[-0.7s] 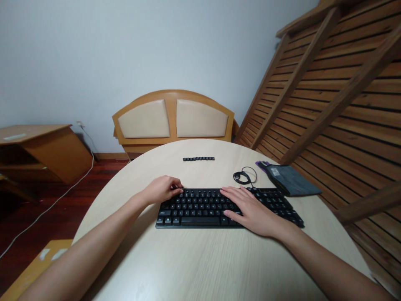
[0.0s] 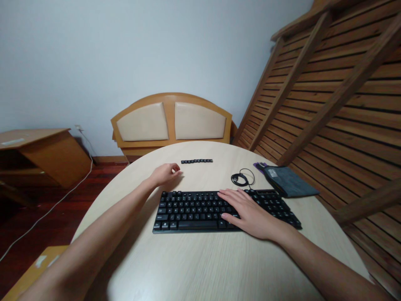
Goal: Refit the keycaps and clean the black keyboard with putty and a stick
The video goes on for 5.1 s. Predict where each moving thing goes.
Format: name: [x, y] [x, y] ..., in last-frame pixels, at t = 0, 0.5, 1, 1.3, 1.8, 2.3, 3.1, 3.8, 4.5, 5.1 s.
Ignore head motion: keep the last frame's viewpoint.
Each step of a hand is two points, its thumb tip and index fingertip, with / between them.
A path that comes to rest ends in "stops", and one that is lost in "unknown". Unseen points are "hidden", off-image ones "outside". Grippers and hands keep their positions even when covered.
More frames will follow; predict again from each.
black keycap: [182, 162] [183, 162] [181, 170] [186, 185] [184, 191] [183, 192] [183, 194] hidden hidden hidden
black keycap: [211, 161] [211, 161] [211, 161] [211, 161] [211, 161] [211, 161] [211, 161] [211, 161] [229, 180] [234, 188]
left hand: [182, 172]/[179, 173] [182, 163]/[183, 161] [182, 171]/[182, 171] [187, 186]/[187, 187] [185, 192]/[185, 194] [183, 194]/[184, 194] [183, 194]/[185, 195] [207, 220]/[205, 197] stops
right hand: [222, 216]/[216, 195] [223, 216]/[217, 195] [222, 216]/[216, 195] [222, 216]/[216, 195] [223, 216]/[216, 195] [223, 216]/[216, 195] [218, 202]/[215, 191] [212, 162]/[211, 158] [230, 181]/[230, 182] [234, 191]/[234, 192]

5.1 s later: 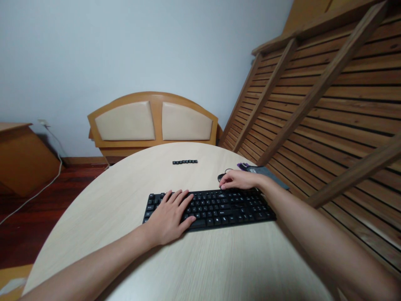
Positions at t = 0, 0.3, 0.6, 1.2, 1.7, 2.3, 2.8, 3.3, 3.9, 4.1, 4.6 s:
black keycap: [196, 161] [196, 161] [196, 161] [196, 161] [196, 161] [203, 171] [214, 188] [216, 189] stops
right hand: [220, 190]/[220, 190] [221, 191]/[220, 192] [221, 193]/[220, 192] [219, 191]/[222, 192] [199, 167]/[197, 158] [204, 172]/[203, 171] [215, 190]/[216, 191] [217, 191]/[217, 192] stops

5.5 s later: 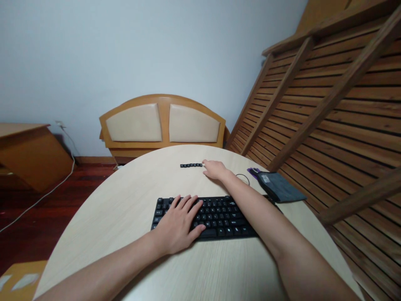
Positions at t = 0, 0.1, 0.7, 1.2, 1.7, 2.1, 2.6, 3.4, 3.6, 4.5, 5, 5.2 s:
black keycap: [197, 165] [197, 165] [197, 165] [197, 165] [197, 165] [197, 165] [197, 165] [197, 165] [197, 165] [199, 167] [207, 185] [215, 194]
black keycap: [201, 165] [201, 165] [210, 179] [220, 195] [221, 196] [221, 197] [221, 198] [222, 198] [222, 197] [222, 197] [222, 197] hidden
right hand: [204, 171]/[203, 164] [201, 169]/[202, 164] [210, 180]/[209, 181] [221, 196]/[220, 198] [222, 198]/[221, 199] [223, 199]/[220, 200] [222, 201]/[221, 200] [223, 202]/[222, 201] [213, 186]/[213, 186] [198, 170]/[199, 165] [208, 188]/[207, 187] [216, 195]/[215, 195]

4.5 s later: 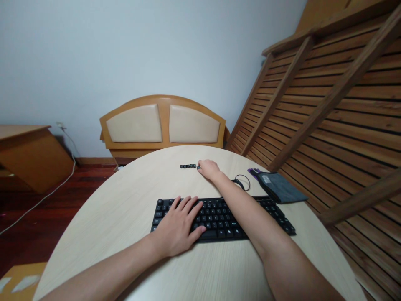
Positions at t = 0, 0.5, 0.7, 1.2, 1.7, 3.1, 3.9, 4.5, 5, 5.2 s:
black keycap: [194, 166] [194, 166] [194, 166] [194, 166] [194, 166] [194, 166] [202, 189] [210, 198] stops
black keycap: [199, 167] [207, 186] [215, 195] [218, 199] [218, 200] hidden hidden hidden hidden hidden
right hand: [198, 171]/[199, 166] [208, 188]/[207, 188] [216, 196]/[215, 196] [218, 201]/[217, 200] [218, 203]/[218, 200] [197, 172]/[196, 165] [204, 190]/[202, 189] [212, 200]/[210, 200] stops

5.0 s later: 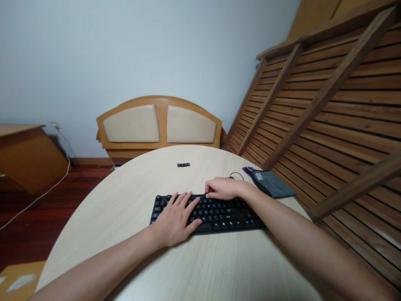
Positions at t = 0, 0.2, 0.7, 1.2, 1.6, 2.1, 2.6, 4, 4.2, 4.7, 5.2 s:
black keycap: [179, 165] [179, 165] [179, 165] [179, 165] [178, 165] [175, 166] [185, 188] [182, 201] hidden hidden hidden
left hand: [202, 221]/[200, 199] [202, 221]/[200, 199] [202, 221]/[200, 199] [193, 188]/[189, 183] [177, 168]/[177, 162] [175, 167]/[174, 168] [185, 189]/[184, 189] [181, 201]/[181, 202] stops
right hand: [208, 197]/[207, 195] [208, 196]/[207, 195] [207, 197]/[206, 195] [207, 197]/[204, 197] [208, 196]/[203, 194] [208, 195]/[204, 195] [208, 195]/[204, 194] [205, 193]/[203, 197] [201, 185]/[201, 187] [192, 172]/[191, 166] [190, 166]/[190, 165]

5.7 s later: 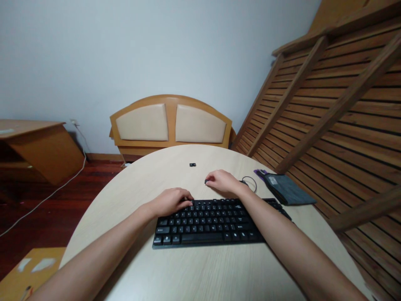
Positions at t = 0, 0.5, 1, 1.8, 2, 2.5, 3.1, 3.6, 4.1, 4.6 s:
black keycap: [191, 165] [191, 165] [191, 165] [191, 165] [191, 165] [191, 165] [192, 172] [201, 184] stops
black keycap: [194, 165] [194, 165] [194, 165] [194, 165] [194, 165] [194, 165] [194, 173] [205, 183] [207, 185] [205, 193]
black keycap: [206, 181] [208, 198] [208, 200] stops
right hand: [207, 184]/[206, 183] [211, 201]/[207, 201] [211, 204]/[207, 202] [211, 203]/[208, 203] [209, 201]/[208, 202] [196, 170]/[192, 162] [194, 174]/[193, 175] [205, 186]/[198, 179] [209, 186]/[202, 185] [207, 196]/[202, 194]

